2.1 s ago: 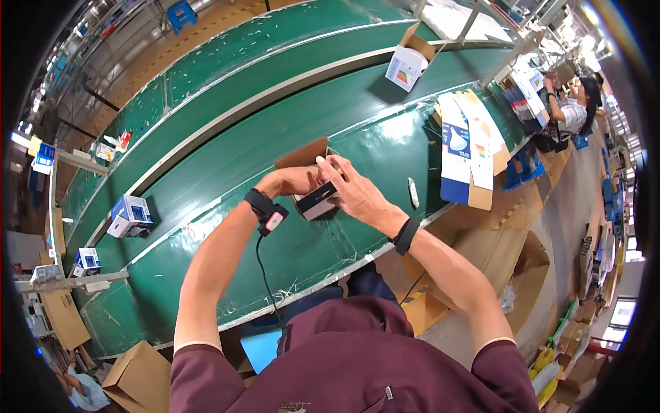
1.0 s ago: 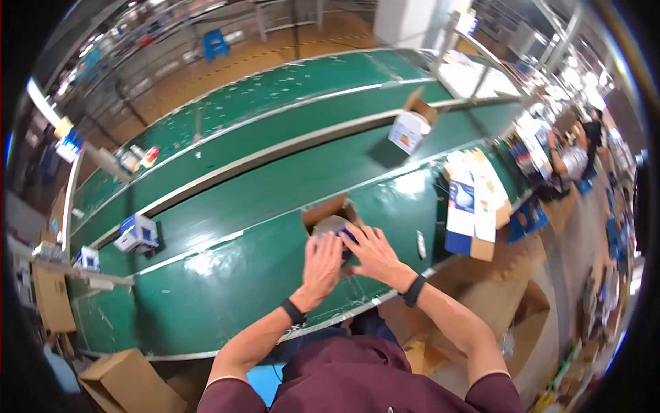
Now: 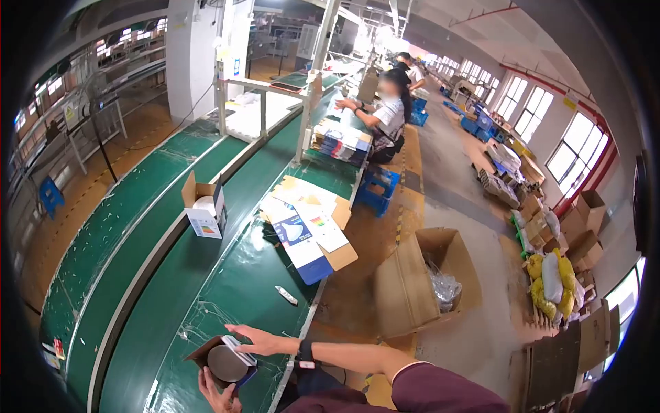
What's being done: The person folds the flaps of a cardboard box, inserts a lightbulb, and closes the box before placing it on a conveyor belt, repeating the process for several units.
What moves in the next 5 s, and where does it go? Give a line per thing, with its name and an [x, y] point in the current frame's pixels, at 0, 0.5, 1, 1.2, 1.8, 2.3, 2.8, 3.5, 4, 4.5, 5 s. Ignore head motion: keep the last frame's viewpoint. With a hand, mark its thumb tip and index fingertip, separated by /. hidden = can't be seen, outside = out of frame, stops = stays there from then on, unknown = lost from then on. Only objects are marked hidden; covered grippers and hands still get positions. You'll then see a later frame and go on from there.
blue and white lightbulb box: [227, 363] [223, 362] [224, 367] [224, 365] [223, 364] [221, 364] [224, 361] [236, 353] [141, 403] [112, 391] [104, 393]
blue and white lightbulb box: [206, 212] [206, 212] [206, 212] [206, 212] [206, 212] [206, 212] [206, 212] [206, 212] [206, 212] [206, 212] [180, 343]
left hand: [230, 392]/[234, 383] [239, 389]/[233, 366] [243, 391]/[227, 370] [240, 386]/[228, 368] [234, 393]/[229, 381] [218, 381]/[224, 380] [214, 377]/[208, 376] [234, 352]/[206, 344] [137, 397]/[115, 394] [112, 381]/[95, 379] [106, 381]/[90, 379]
right hand: [237, 350]/[226, 326] [225, 351]/[213, 333] [230, 375]/[214, 362] [237, 373]/[215, 364] [249, 380]/[249, 374] [234, 369]/[241, 360] [232, 361]/[232, 339] [254, 360]/[248, 355] [289, 266]/[280, 252] [171, 261]/[158, 257] [194, 351]/[189, 348]

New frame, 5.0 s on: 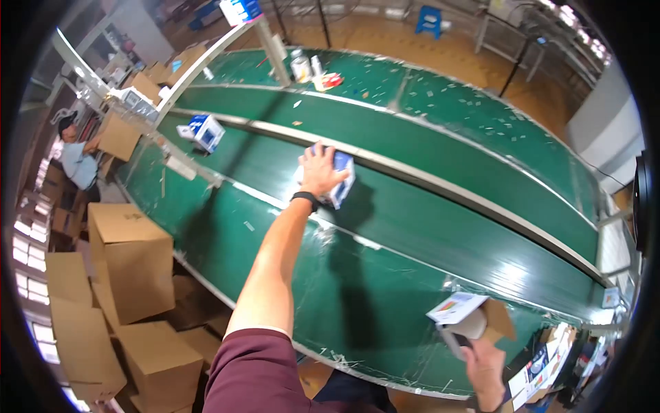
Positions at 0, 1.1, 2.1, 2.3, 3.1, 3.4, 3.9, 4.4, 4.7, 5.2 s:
blue and white lightbulb box: [330, 177] [264, 190] stops
blue and white lightbulb box: [466, 322] outside outside outside [456, 409] outside [448, 401] [454, 404] [453, 393] [467, 403]
left hand: [346, 174]/[333, 146] [450, 371]/[444, 372] [452, 372]/[455, 366] [466, 366]/[470, 364] [427, 386]/[455, 364] [414, 391]/[447, 374] [410, 389]/[410, 382] [423, 391]/[420, 388] [413, 391]/[427, 391] [414, 385]/[441, 375]
right hand: [466, 350]/[469, 344] [463, 384]/[466, 381] [451, 389]/[464, 382] [453, 394]/[461, 390] [440, 389]/[462, 365] [459, 383]/[457, 375] [424, 397]/[425, 396] [435, 401]/[441, 394] [445, 376]/[464, 350] [473, 374]/[465, 364]

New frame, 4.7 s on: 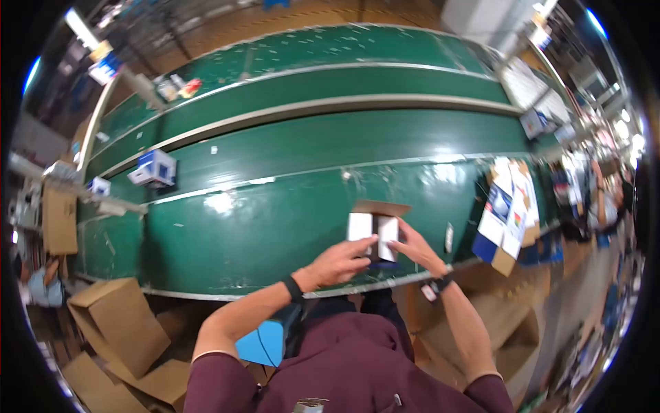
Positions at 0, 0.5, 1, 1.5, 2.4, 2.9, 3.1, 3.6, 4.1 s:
blue and white lightbulb box: [374, 237] [375, 239] [370, 240] [370, 236] [371, 238] [373, 231] [299, 202] [183, 171] [172, 161]
left hand: [360, 270]/[370, 261] [362, 266]/[378, 243] [343, 263]/[347, 238] [358, 260]/[360, 248] [403, 233]/[380, 206] [392, 231]/[382, 206] [321, 196]/[301, 174] [193, 159]/[182, 151] [181, 149]/[170, 143]
right hand: [387, 246]/[394, 216] [397, 221]/[387, 218] [377, 260]/[371, 248] [378, 264]/[380, 253] [406, 240]/[388, 237] [395, 253]/[386, 253] [420, 268]/[409, 267] [360, 273]/[358, 276] [283, 241]/[288, 238]

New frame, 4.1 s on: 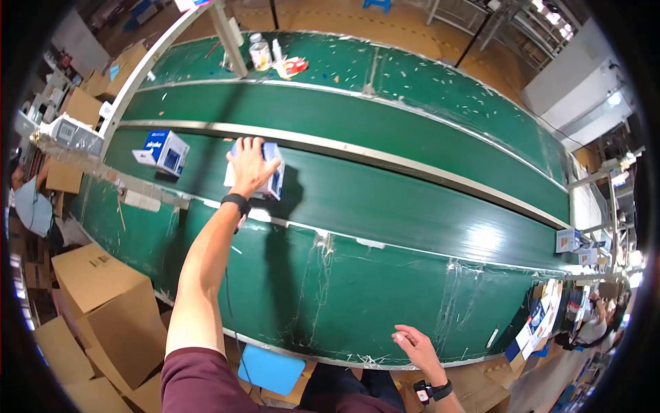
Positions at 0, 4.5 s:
left hand: [276, 160]/[261, 142] [417, 379]/[412, 376]
right hand: [398, 337]/[397, 329] [522, 373]/[523, 368]

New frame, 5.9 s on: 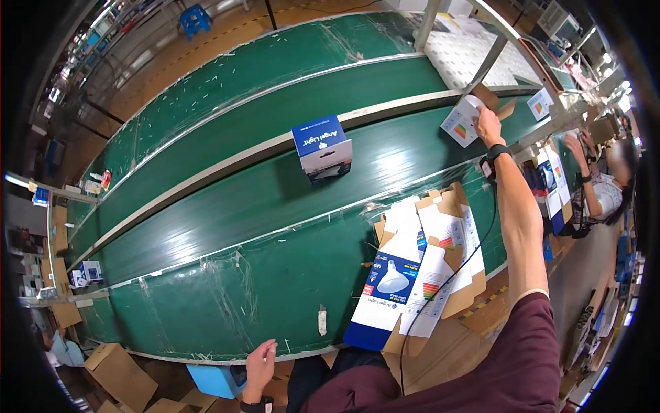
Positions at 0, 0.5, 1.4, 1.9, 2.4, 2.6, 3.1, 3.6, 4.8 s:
blue and white lightbulb box: [467, 120] [463, 249] [197, 409] outside [185, 406] [176, 403] [200, 411] outside outside
left hand: [273, 349]/[273, 342] [314, 330]/[274, 295] [210, 370]/[177, 356] [222, 370]/[210, 360] [195, 360]/[191, 338] [199, 353]/[214, 351] [225, 357]/[230, 355] [237, 364]/[241, 360] [136, 254]/[133, 248]
right hand: [473, 117]/[475, 106] [373, 255]/[373, 248] [205, 347]/[200, 340] [227, 353]/[228, 345] [230, 361]/[226, 344] [224, 366]/[215, 353] [231, 362]/[228, 360] [243, 371]/[222, 369] [222, 364]/[218, 357]

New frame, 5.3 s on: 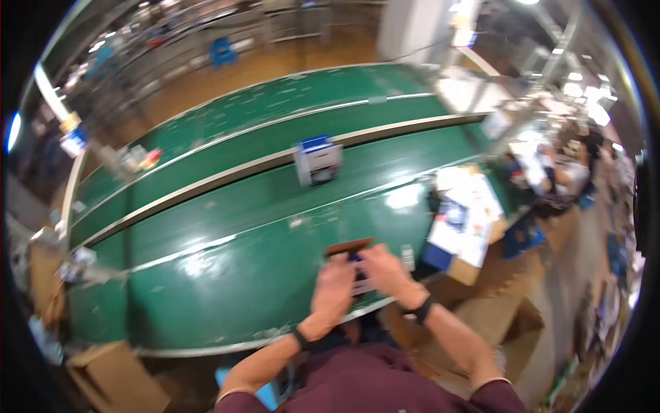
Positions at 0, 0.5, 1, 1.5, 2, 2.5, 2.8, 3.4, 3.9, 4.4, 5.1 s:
blue and white lightbulb box: [354, 268] [352, 271] [362, 271] [351, 273] [357, 280] [355, 271] [354, 270] [353, 271] [353, 269] [361, 271] [305, 186]
left hand: [351, 294]/[350, 266] [342, 300]/[348, 278] [345, 298]/[350, 293] [347, 301]/[361, 281] [344, 298]/[352, 271] [336, 294]/[328, 270] [343, 299]/[343, 287] [342, 282]/[338, 280] [362, 266]/[351, 249] [367, 266]/[353, 239] [308, 181]/[297, 158]
right hand: [361, 267]/[360, 256] [362, 292]/[362, 286] [372, 289]/[373, 280] [359, 278]/[363, 256] [363, 267]/[354, 265] [361, 285]/[354, 273] [366, 291]/[361, 287] [364, 282]/[368, 277] [359, 276]/[365, 261] [380, 289]/[371, 290] [439, 335]/[439, 335]

